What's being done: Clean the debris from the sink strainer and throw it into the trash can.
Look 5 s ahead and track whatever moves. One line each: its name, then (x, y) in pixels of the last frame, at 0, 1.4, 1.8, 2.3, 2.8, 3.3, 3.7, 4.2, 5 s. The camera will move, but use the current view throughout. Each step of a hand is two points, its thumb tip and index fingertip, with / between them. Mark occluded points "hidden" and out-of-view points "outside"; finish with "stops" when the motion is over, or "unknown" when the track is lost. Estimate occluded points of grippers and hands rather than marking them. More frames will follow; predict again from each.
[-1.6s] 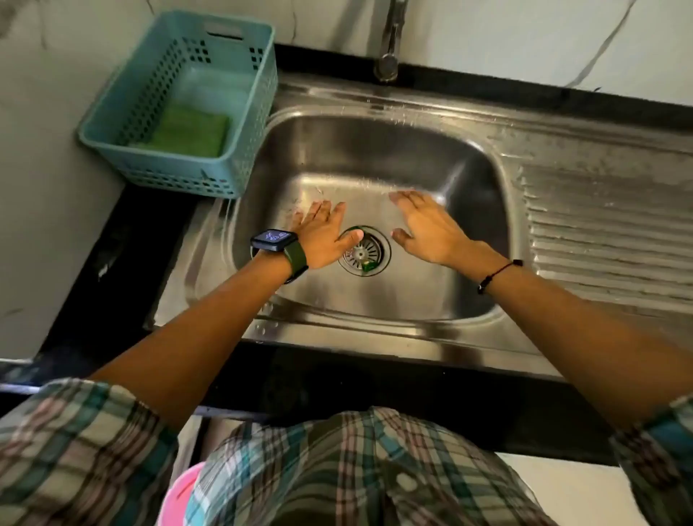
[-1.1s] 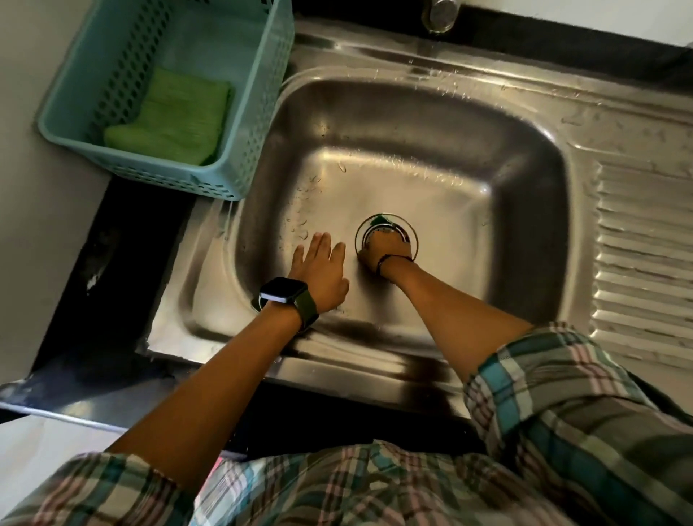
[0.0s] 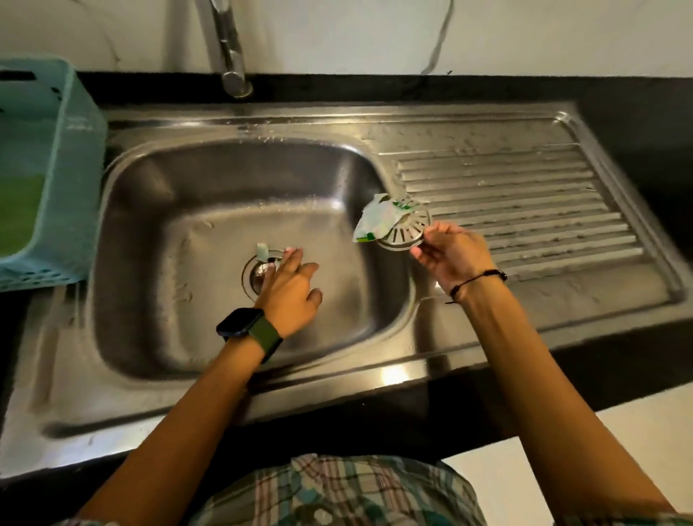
round metal sink strainer: (403, 226) (452, 214) (462, 218) stops
bunch of green and white wrapper scraps: (379, 218) (301, 229) (300, 230) (300, 218) (236, 250) (219, 260) (234, 263) (241, 242) (241, 259)
left hand: (318, 286)/(316, 260) (288, 239)/(290, 235) (279, 235)/(281, 232) (238, 229)/(245, 225) (217, 261)/(218, 243) (198, 274)/(200, 250) (213, 270)/(217, 250) (225, 245)/(225, 236) (224, 259)/(222, 246)
right hand: (421, 236)/(428, 231) (469, 232)/(477, 215) (405, 215)/(403, 205) (291, 222)/(295, 217) (272, 234)/(256, 212) (261, 292)/(264, 280) (272, 265)/(270, 260) (247, 241)/(232, 236) (282, 245)/(278, 245)

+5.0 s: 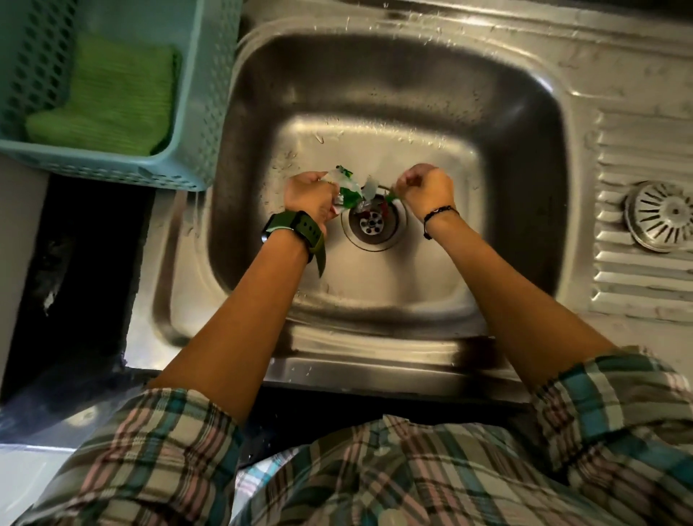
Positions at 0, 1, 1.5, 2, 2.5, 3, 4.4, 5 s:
bunch of green and white wrapper scraps: (345, 189) (329, 189) (359, 195) (343, 182) (339, 197) (357, 184) (376, 177) (387, 192)
left hand: (337, 192)/(339, 176) (320, 194)/(320, 179) (358, 185)/(362, 172) (335, 173)/(341, 164) (332, 193)/(338, 181) (352, 164)/(359, 160) (366, 171)/(373, 158) (385, 189)/(395, 181)
right hand: (398, 187)/(394, 186) (388, 195)/(395, 184) (355, 179)/(362, 180) (350, 153)/(351, 153) (380, 187)/(376, 182) (355, 167)/(366, 162) (402, 159)/(390, 156) (387, 183)/(399, 158)

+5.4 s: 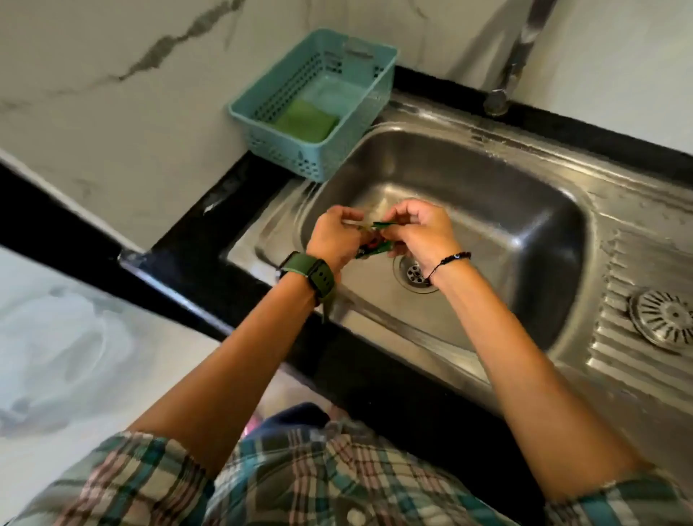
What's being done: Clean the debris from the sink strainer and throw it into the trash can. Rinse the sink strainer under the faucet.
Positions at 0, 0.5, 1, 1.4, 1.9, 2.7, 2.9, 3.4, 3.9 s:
bunch of green and white wrapper scraps: (375, 240) (171, 401) (156, 490) (216, 455) hidden hidden hidden hidden hidden
left hand: (376, 230)/(364, 219) (170, 397)/(153, 405) (152, 490)/(141, 494) (212, 459)/(212, 454) (264, 505)/(260, 501) (218, 304)/(232, 259) (334, 287)/(365, 262) (472, 277)/(493, 264) (511, 272)/(531, 269)
right hand: (384, 236)/(385, 222) (179, 387)/(163, 385) (170, 479)/(155, 476) (227, 449)/(215, 448) (215, 437)/(210, 441) (254, 292)/(228, 255) (369, 268)/(358, 236) (533, 287)/(538, 258) (616, 315)/(677, 312)

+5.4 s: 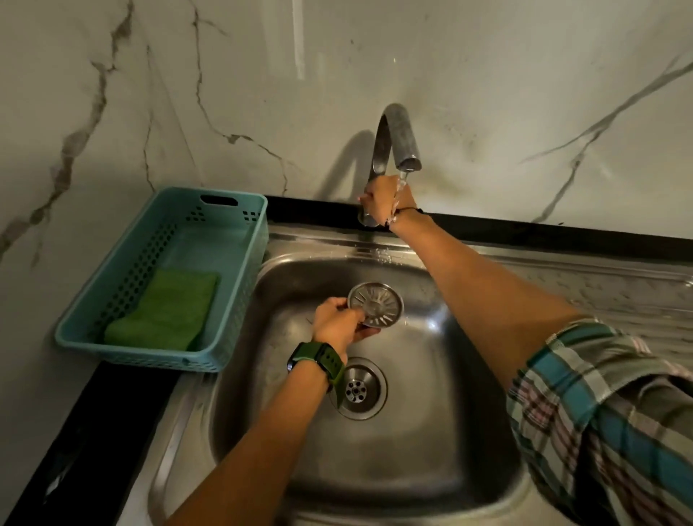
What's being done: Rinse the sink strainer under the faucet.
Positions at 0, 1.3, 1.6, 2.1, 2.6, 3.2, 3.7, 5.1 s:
round metal sink strainer: (375, 305) (367, 278) (366, 271) (374, 284) (369, 271) (360, 284) (360, 274) (363, 313)
left hand: (364, 314)/(359, 301) (354, 291)/(360, 286) (351, 273)/(361, 270) (352, 256)/(375, 255) (353, 270)/(363, 268) (352, 281)/(362, 276) (343, 281)/(353, 273) (356, 305)/(357, 296)
right hand: (365, 192)/(370, 204) (369, 302)/(357, 296) (381, 318)/(358, 296) (376, 307)/(359, 262) (386, 261)/(384, 254) (356, 268)/(348, 264) (387, 262)/(371, 272) (380, 271)/(358, 270)

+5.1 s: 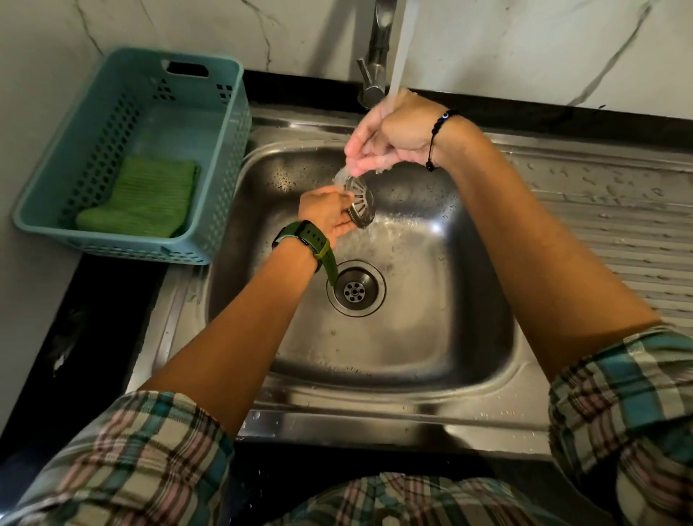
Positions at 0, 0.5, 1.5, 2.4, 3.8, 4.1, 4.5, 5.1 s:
round metal sink strainer: (358, 203) (357, 202) (355, 279) (355, 288) stops
left hand: (353, 200)/(354, 190) (355, 201)/(361, 206) (327, 228)/(338, 224) (335, 234)/(345, 232) (343, 182)/(359, 170) (352, 164)/(367, 157) (374, 171)/(383, 167) (325, 200)/(326, 186)
right hand: (381, 156)/(355, 156) (364, 150)/(353, 158) (368, 265)/(367, 257) (373, 279)/(371, 275) (365, 159)/(362, 176) (371, 139)/(360, 146) (349, 64)/(373, 83) (345, 150)/(337, 156)

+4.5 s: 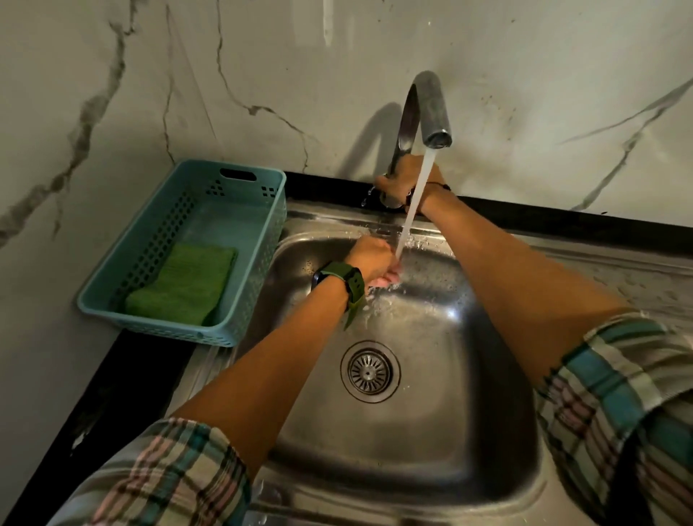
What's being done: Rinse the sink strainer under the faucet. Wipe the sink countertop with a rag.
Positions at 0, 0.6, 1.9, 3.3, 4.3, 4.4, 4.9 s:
green rag: (186, 284) (186, 284) (170, 282) (198, 239) (228, 505) (245, 523) (241, 505)
left hand: (393, 266)/(402, 264) (349, 293)/(349, 279) (285, 412)/(290, 375) (259, 354)/(237, 321) (168, 498)/(180, 444) (176, 489)/(186, 447) (173, 522)/(146, 471)
right hand: (375, 177)/(394, 192) (368, 247)/(360, 251) (181, 285)/(188, 283) (227, 241)/(219, 228) outside/(227, 502) outside outside/(209, 501)

